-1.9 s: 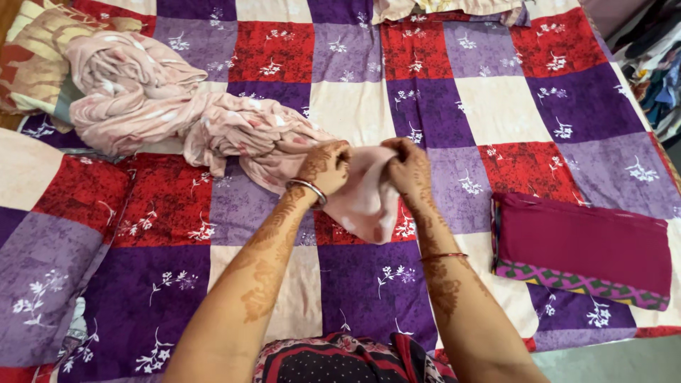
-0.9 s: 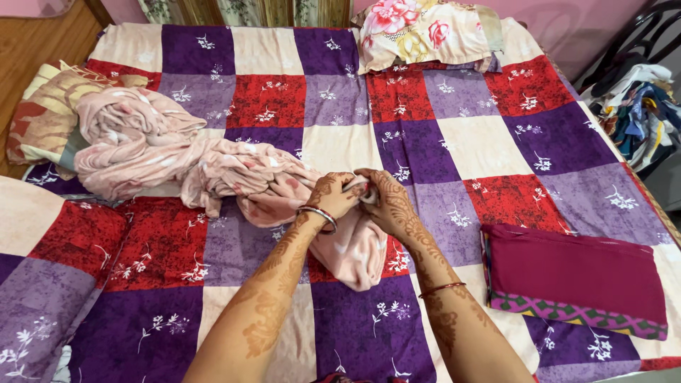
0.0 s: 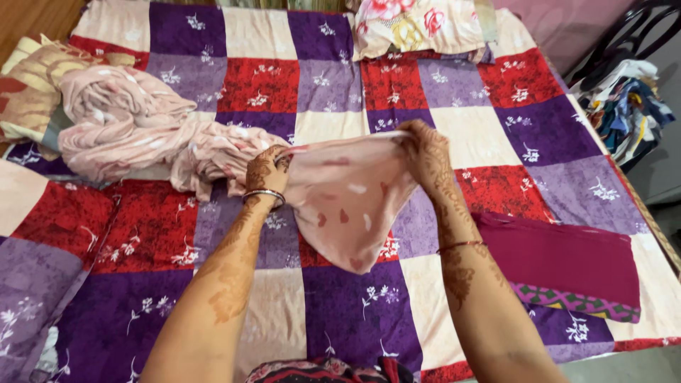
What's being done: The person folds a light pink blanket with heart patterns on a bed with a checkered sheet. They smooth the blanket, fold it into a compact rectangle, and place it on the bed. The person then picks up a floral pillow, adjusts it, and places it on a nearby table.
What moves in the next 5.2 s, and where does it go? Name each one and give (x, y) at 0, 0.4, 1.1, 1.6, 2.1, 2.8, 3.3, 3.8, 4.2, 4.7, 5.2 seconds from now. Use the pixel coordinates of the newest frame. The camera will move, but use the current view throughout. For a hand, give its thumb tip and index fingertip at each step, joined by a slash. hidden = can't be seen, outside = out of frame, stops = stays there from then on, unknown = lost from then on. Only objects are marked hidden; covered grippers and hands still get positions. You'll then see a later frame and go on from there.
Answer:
light pink heart-patterned blanket: (226, 152) (220, 151) (269, 154) (225, 154) (275, 162) (278, 166) (246, 147) (288, 166) (299, 138) (294, 175) (235, 168)
left hand: (288, 156)/(289, 150) (328, 127)/(327, 118) (266, 130)/(258, 115) (351, 106)/(338, 93) (280, 135)/(279, 128) (281, 145)/(278, 136) (359, 137)/(357, 120) (279, 125)/(283, 113) (262, 74)/(262, 44) (294, 109)/(292, 105) (329, 127)/(331, 114)
right hand: (404, 138)/(399, 129) (343, 138)/(345, 101) (490, 91)/(489, 80) (365, 125)/(362, 117) (431, 108)/(435, 86) (451, 107)/(453, 102) (363, 150)/(359, 130) (394, 131)/(396, 108) (473, 83)/(476, 78) (421, 113)/(424, 113) (356, 133)/(359, 118)

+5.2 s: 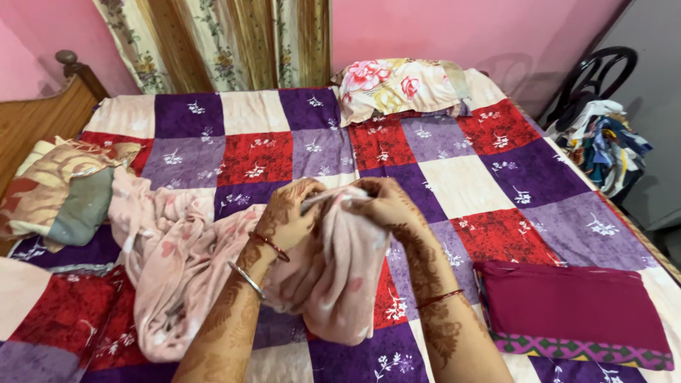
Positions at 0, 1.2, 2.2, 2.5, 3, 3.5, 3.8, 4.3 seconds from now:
light pink heart-patterned blanket: (229, 255) (287, 255) (251, 269) (290, 257) (285, 254) (289, 247) (303, 229) (271, 246)
left hand: (317, 205)/(319, 193) (273, 233)/(277, 222) (299, 238)/(297, 224) (233, 241)/(230, 233) (325, 186)/(320, 177) (235, 230)/(226, 224) (200, 228)/(194, 222) (346, 210)/(345, 203)
right hand: (344, 208)/(346, 192) (407, 201)/(400, 186) (351, 202)/(351, 198) (469, 163)/(468, 166) (368, 204)/(354, 166) (367, 194)/(366, 189) (416, 119)/(416, 117) (352, 232)/(351, 208)

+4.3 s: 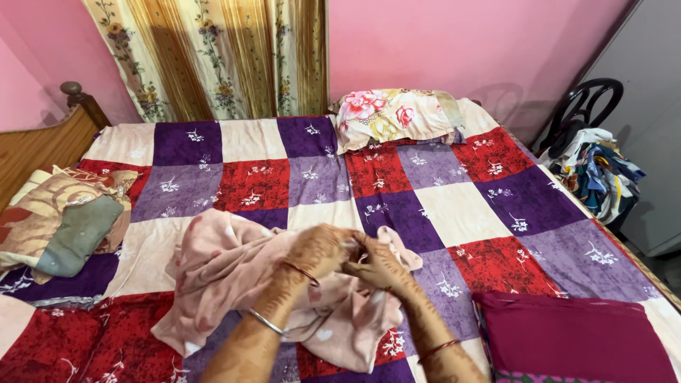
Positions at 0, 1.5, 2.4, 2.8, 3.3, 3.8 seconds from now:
light pink heart-patterned blanket: (266, 279) (271, 287) (273, 284) (277, 279) (279, 285) (273, 286)
left hand: (342, 243)/(342, 234) (323, 308)/(319, 293) (316, 304)/(320, 289) (311, 307)/(302, 281) (303, 314)/(304, 293) (298, 319)/(297, 294)
right hand: (349, 265)/(347, 239) (337, 315)/(332, 300) (330, 290)/(339, 279) (320, 306)/(327, 290) (317, 324)/(318, 308) (328, 332)/(337, 307)

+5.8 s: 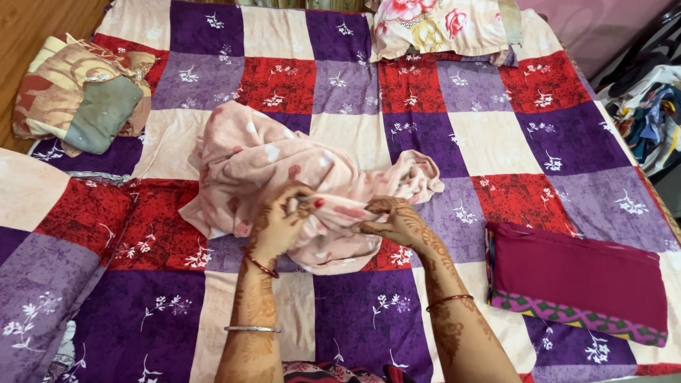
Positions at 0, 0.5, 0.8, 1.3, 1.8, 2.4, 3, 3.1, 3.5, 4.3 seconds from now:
light pink heart-patterned blanket: (293, 179) (300, 186) (301, 193) (292, 190) (293, 183) (302, 195) (280, 190) (282, 192) (291, 181) (282, 177)
left hand: (308, 209)/(310, 194) (249, 174)/(244, 176) (240, 178)/(236, 184) (338, 235)/(343, 215) (318, 199)/(312, 190) (271, 193)/(269, 180) (328, 217)/(317, 191) (352, 228)/(343, 195) (316, 193)/(306, 175) (313, 198)/(307, 184)
right hand: (361, 231)/(371, 207) (399, 209)/(410, 211) (384, 193)/(396, 204) (342, 208)/(347, 211) (367, 240)/(383, 231) (410, 195)/(413, 203) (348, 190)/(359, 196) (335, 193)/(338, 195) (360, 222)/(372, 214) (345, 238)/(349, 213)

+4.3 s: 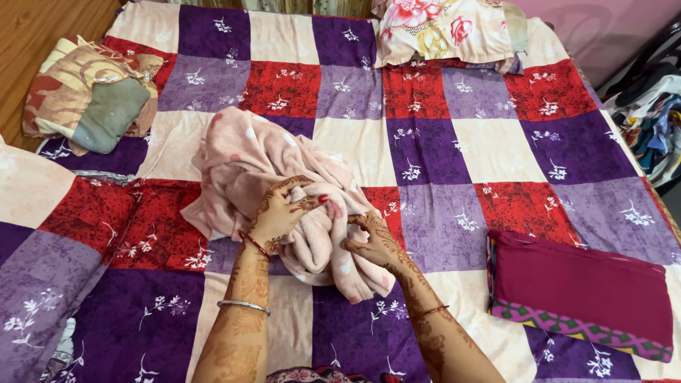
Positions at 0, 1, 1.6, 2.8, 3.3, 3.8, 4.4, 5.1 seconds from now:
light pink heart-patterned blanket: (285, 183) (298, 204) (298, 201) (298, 201) (298, 204) (294, 207) (270, 204) (297, 210)
left hand: (314, 204)/(310, 191) (263, 199)/(253, 192) (303, 213)/(289, 197) (254, 186)/(244, 182) (240, 184)/(231, 182) (208, 174)/(195, 183) (191, 176)/(183, 185) (256, 166)/(236, 135)
right hand: (346, 245)/(350, 220) (408, 223)/(406, 230) (356, 207)/(352, 204) (390, 211)/(385, 216) (409, 206)/(415, 200) (413, 215)/(410, 214) (377, 213)/(388, 210) (491, 236)/(502, 242)

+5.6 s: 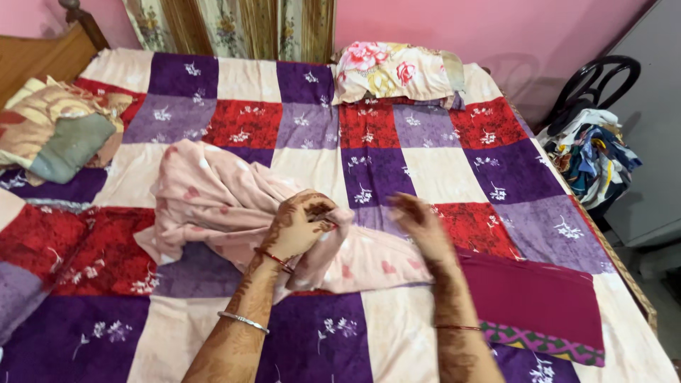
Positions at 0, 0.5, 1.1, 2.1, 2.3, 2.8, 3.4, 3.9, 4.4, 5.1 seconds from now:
light pink heart-patterned blanket: (266, 218) (263, 227) (272, 218) (359, 188) (356, 204) (336, 224) (328, 224) (301, 204) (309, 202) (319, 201)
left hand: (329, 221)/(332, 209) (322, 235)/(320, 220) (316, 227)/(318, 216) (265, 147)/(264, 142) (241, 175)/(251, 169) (274, 220)/(266, 214) (299, 214)/(296, 208) (362, 216)/(362, 207) (337, 181)/(325, 164) (306, 213)/(303, 206)
right hand: (398, 218)/(399, 200) (357, 225)/(359, 214) (394, 195)/(394, 193) (522, 121)/(520, 129) (558, 155)/(542, 139) (513, 164)/(512, 165) (488, 191)/(492, 197) (367, 222)/(365, 209) (374, 186)/(376, 175) (415, 158)/(415, 155)

